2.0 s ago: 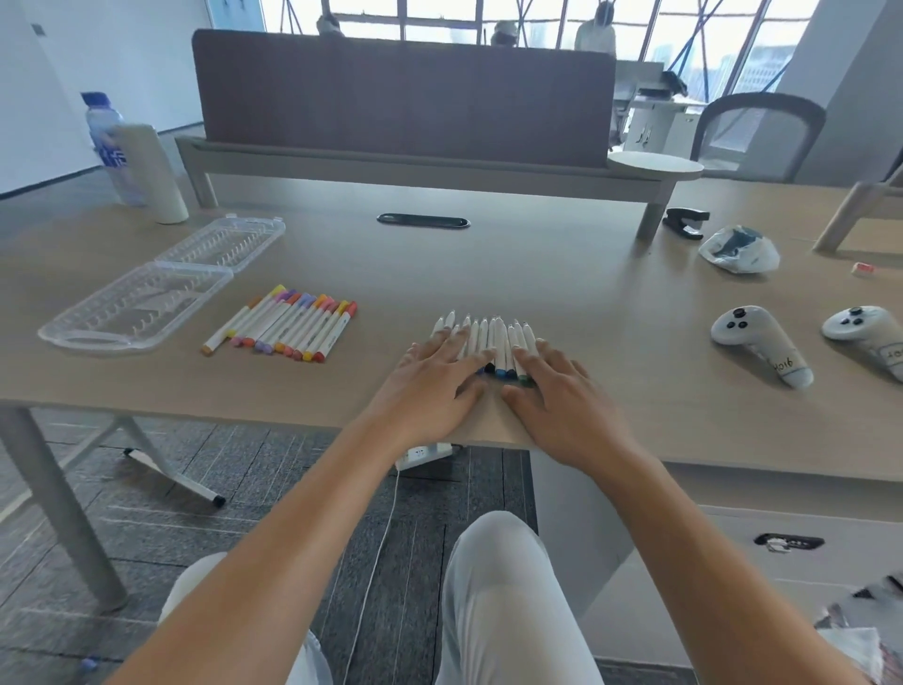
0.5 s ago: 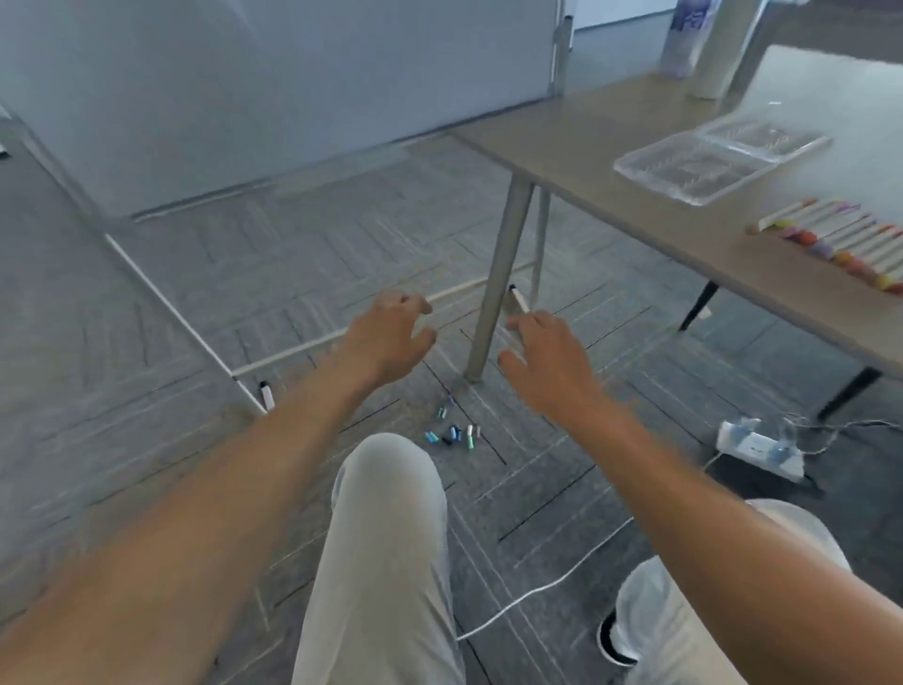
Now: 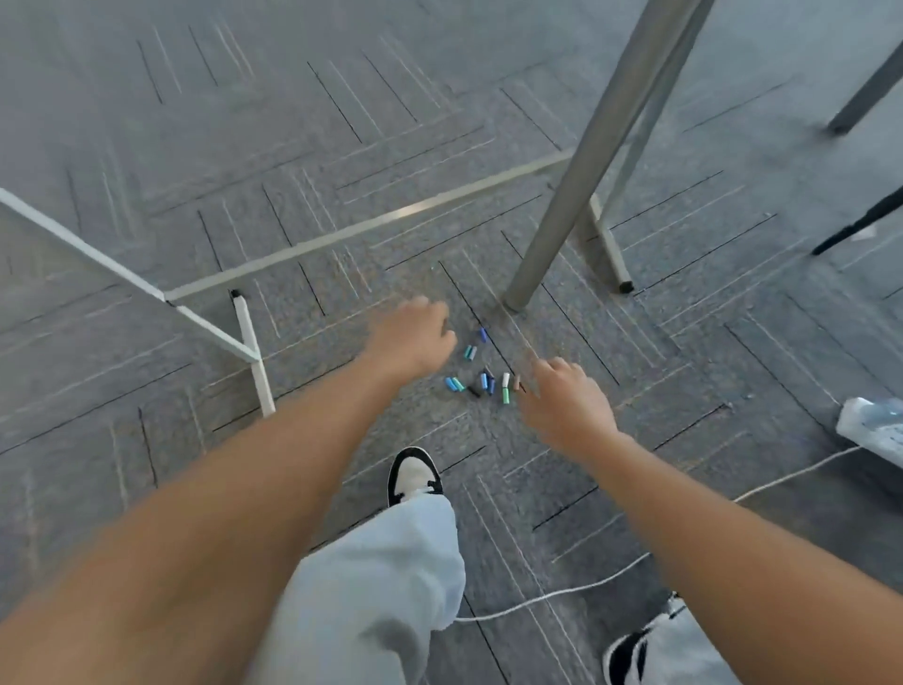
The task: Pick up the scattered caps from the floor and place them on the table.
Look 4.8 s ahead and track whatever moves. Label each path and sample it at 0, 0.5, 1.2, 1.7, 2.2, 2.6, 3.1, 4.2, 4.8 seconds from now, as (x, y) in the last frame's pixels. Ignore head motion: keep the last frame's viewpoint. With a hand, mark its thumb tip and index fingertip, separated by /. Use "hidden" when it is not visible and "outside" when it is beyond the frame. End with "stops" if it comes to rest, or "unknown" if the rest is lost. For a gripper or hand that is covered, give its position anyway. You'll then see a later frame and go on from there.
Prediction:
left hand: (450, 328)/(439, 324) (464, 385)/(458, 367) (461, 390)/(455, 373) (459, 397)/(458, 381) (469, 388)/(458, 371) (465, 385)/(461, 376) (461, 385)/(465, 384) (479, 393)/(472, 380) (470, 382)/(475, 389)
right hand: (529, 388)/(537, 381) (515, 397)/(517, 378) (501, 390)/(509, 387) (509, 390)/(507, 387) (509, 387)/(521, 372) (508, 383)/(516, 373) (511, 382)/(513, 374) (502, 376)/(512, 369) (509, 380)/(508, 377)

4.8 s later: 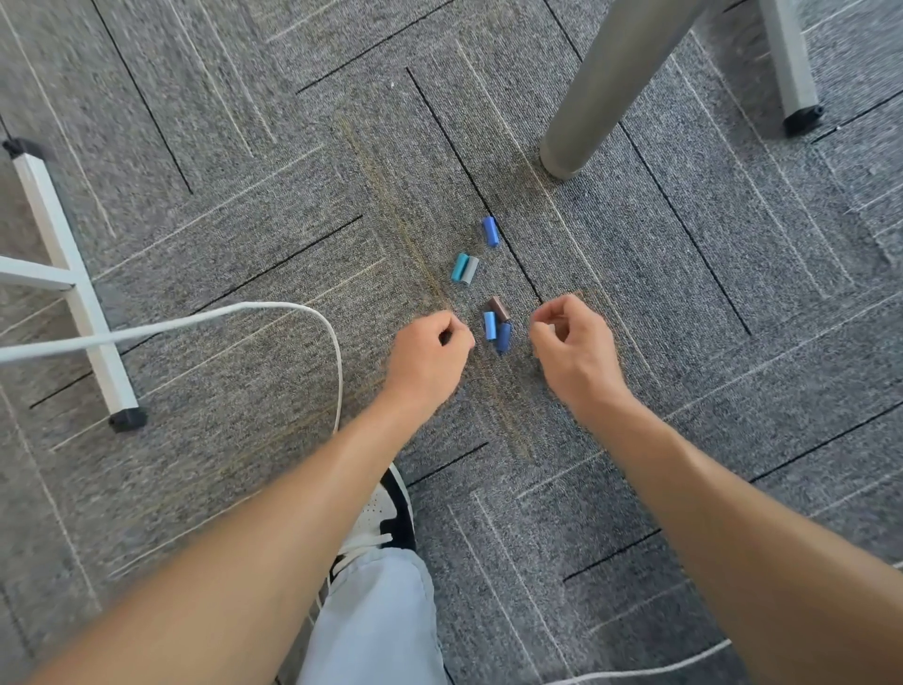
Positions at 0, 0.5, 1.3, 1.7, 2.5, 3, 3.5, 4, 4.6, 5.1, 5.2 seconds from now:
royal blue marker cap: (491, 230) (491, 230) (491, 230) (491, 230) (491, 230) (491, 230) (491, 230) (491, 230) (502, 221) (543, 247) (544, 243)
teal marker cap: (460, 267) (460, 267) (460, 267) (460, 267) (460, 267) (456, 272) (444, 282) hidden hidden hidden hidden
sky blue marker cap: (490, 325) (490, 325) (487, 328) (444, 325) (448, 301) (451, 286) (443, 292) (440, 290) (449, 277) (458, 264) (460, 261)
navy blue marker cap: (504, 338) (505, 330) (565, 341) hidden hidden hidden hidden hidden hidden hidden hidden
left hand: (460, 330)/(471, 343) (478, 331)/(448, 350) (508, 332)/(484, 310) (459, 325)/(448, 312) (443, 272)/(444, 259) (459, 282)/(457, 259) (454, 292)/(447, 271) (452, 279)/(447, 289) (469, 266)/(450, 282) (484, 263)/(468, 269) (487, 252)/(475, 261)
right hand: (537, 327)/(535, 322) (500, 341)/(522, 323) (556, 327)/(563, 333) (503, 337)/(522, 338) (487, 299)/(508, 291) (526, 275)/(534, 284) (519, 274)/(520, 277) (534, 253)/(518, 258) (494, 216)/(506, 228) (540, 245)/(548, 258) (546, 245)/(551, 258)

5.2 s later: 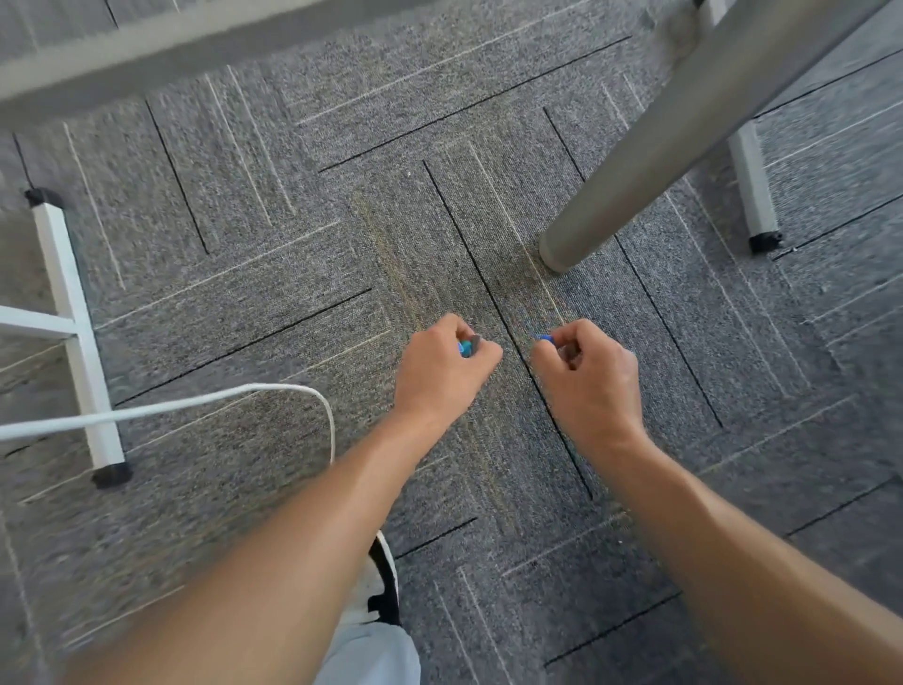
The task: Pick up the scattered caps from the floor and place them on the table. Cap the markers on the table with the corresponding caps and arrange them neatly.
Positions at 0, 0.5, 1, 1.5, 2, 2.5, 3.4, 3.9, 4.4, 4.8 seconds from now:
royal blue marker cap: (543, 339) (776, 524) hidden hidden hidden hidden hidden hidden hidden hidden
left hand: (490, 340)/(477, 347) (518, 490)/(508, 532) unknown
right hand: (544, 340)/(549, 352) (795, 581)/(790, 588) unknown

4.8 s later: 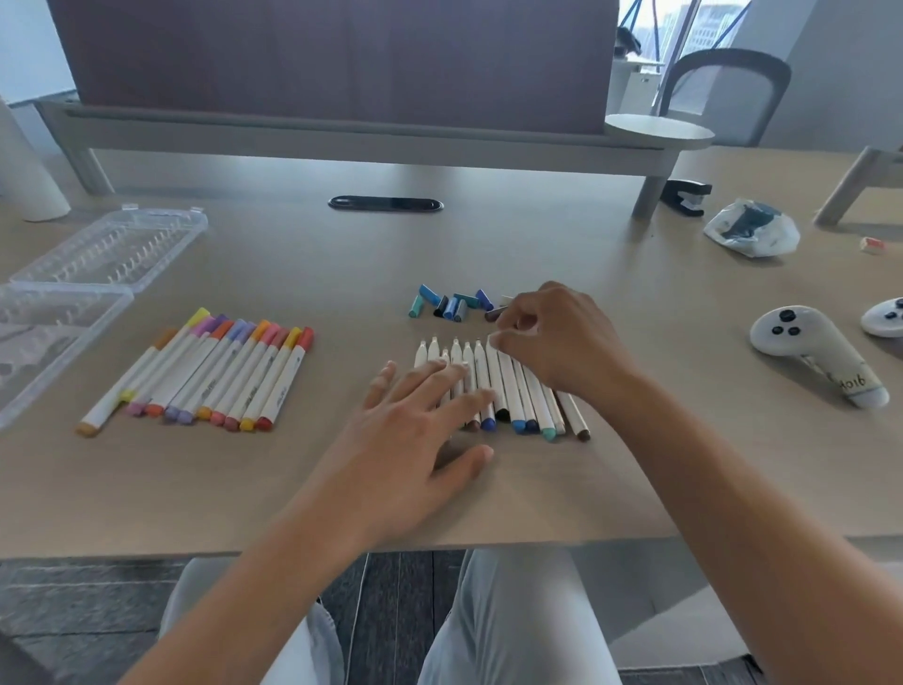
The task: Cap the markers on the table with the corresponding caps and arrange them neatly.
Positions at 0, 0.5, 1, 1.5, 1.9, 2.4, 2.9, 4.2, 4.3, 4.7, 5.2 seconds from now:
black marker cap: (440, 308) (440, 308) (440, 308) (440, 308) (440, 308) (440, 308) hidden (487, 227) (482, 230) (469, 238) (461, 234)
white marker with black end: (497, 381) (495, 389) (506, 447) (517, 478) (510, 489) (485, 470) (448, 335) (433, 301) stops
left hand: (495, 438)/(498, 380) (489, 433)/(482, 375) (506, 498)/(501, 423) (554, 570)/(547, 483) (562, 473)/(508, 475) (494, 483)/(480, 505) (453, 350)/(450, 358) (426, 293)/(433, 278) (430, 297)/(437, 283) (430, 293)/(441, 276) (423, 289)/(436, 272)
right hand: (496, 331)/(498, 327) (521, 373)/(489, 365) (553, 443)/(505, 427) (608, 423)/(596, 414) (603, 429)/(596, 426) (609, 427)/(600, 423) (556, 357)/(548, 348) (482, 241)/(486, 214) (477, 246)/(481, 218) (466, 255)/(470, 224) (457, 250)/(465, 213)

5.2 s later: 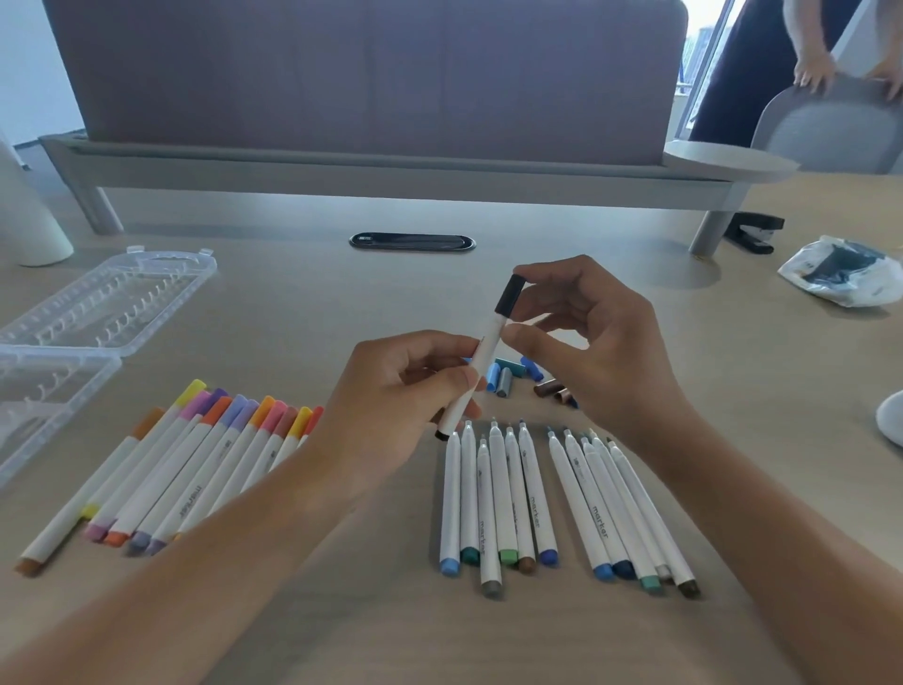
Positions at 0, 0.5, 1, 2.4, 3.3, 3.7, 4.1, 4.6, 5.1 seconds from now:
black marker cap: (509, 295) (497, 305) (596, 337) (601, 459) stops
dark brown marker cap: (547, 387) (547, 387) (547, 387) (547, 387) (547, 387) (547, 387) (547, 387) (551, 386) (570, 341)
white marker with black end: (476, 369) (463, 374) (622, 416) (630, 542) stops
white marker with dark brown end: (653, 518) (653, 518) (653, 518) (642, 509) (657, 450) (583, 388) (493, 328) (472, 315) (497, 336)
left hand: (464, 370)/(480, 347) (459, 370)/(469, 349) (515, 354)/(535, 350) (670, 501)/(632, 496) (658, 447)/(641, 478) (580, 402)/(590, 422) (489, 343)/(503, 351) (468, 339)/(479, 346) (483, 359)/(501, 343)
right hand: (509, 322)/(520, 276) (512, 332)/(506, 293) (598, 344)/(591, 335) (734, 504)/(718, 488) (728, 514)/(718, 523) (656, 521)/(638, 499) (606, 412)/(599, 398) (544, 393)/(571, 381) (566, 352)/(570, 335)

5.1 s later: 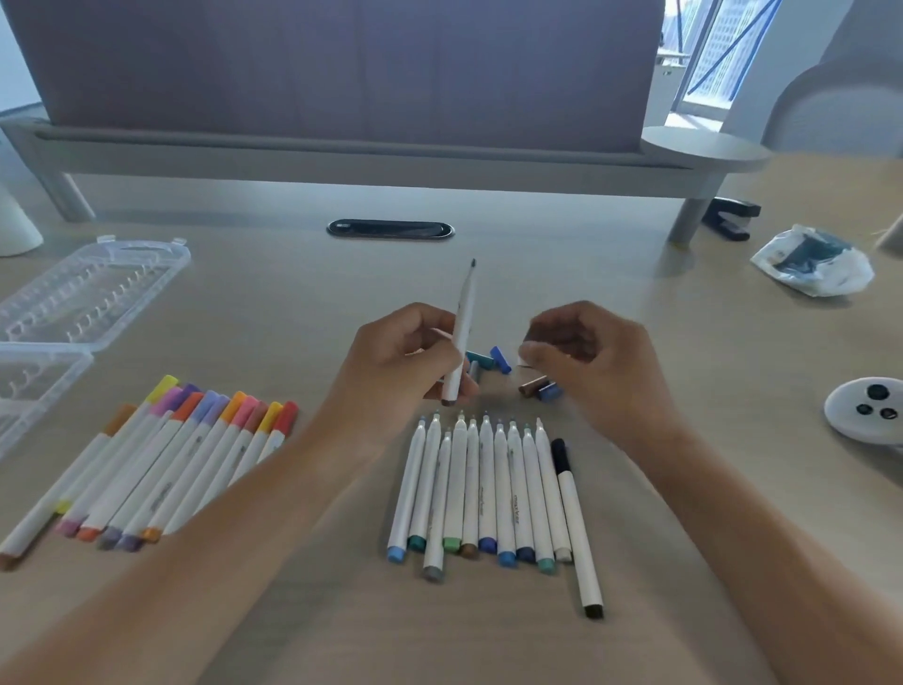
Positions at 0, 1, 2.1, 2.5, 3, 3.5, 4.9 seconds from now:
dark brown marker cap: (533, 336) (551, 326) (588, 300) (704, 316) (605, 449) (585, 462) (585, 462)
white marker with dark brown end: (460, 333) (502, 364) (549, 374) (670, 430) (615, 529) (610, 547) (610, 547)
left hand: (447, 356)/(464, 340) (477, 384)/(510, 362) (532, 393)/(548, 367) (642, 446)/(653, 408) (511, 501)/(522, 470) (547, 507)/(557, 463) (554, 577)/(551, 594)
right hand: (528, 348)/(533, 331) (578, 329)/(552, 315) (619, 299)/(596, 270) (709, 348)/(707, 289) (605, 462)/(592, 426) (638, 492)/(615, 463) (646, 500)/(638, 496)

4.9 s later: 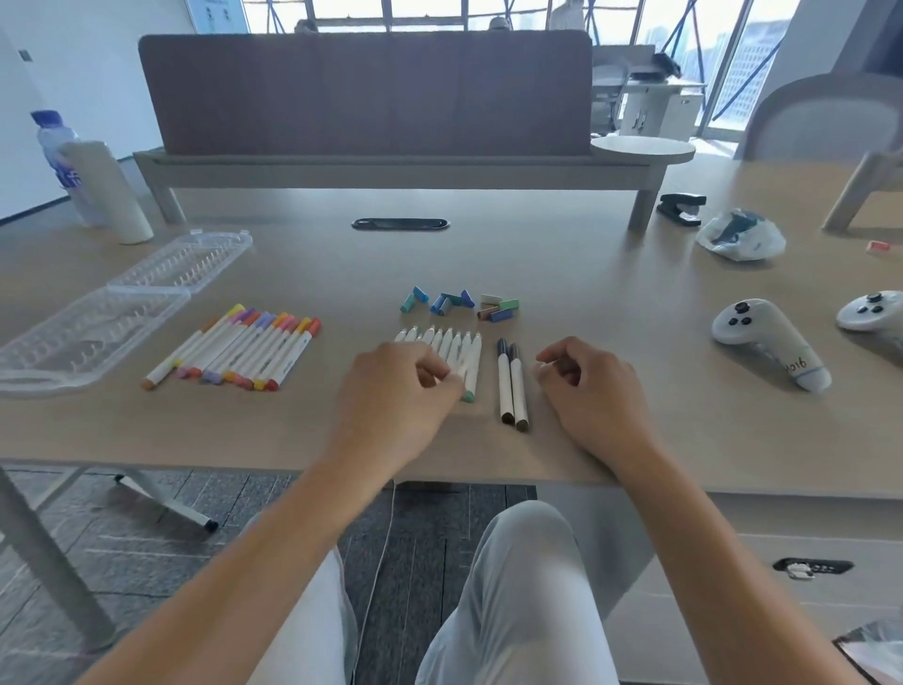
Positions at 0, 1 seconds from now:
left hand: (459, 374)/(456, 381) (425, 238)/(432, 249)
right hand: (543, 363)/(540, 362) (496, 279)/(491, 274)

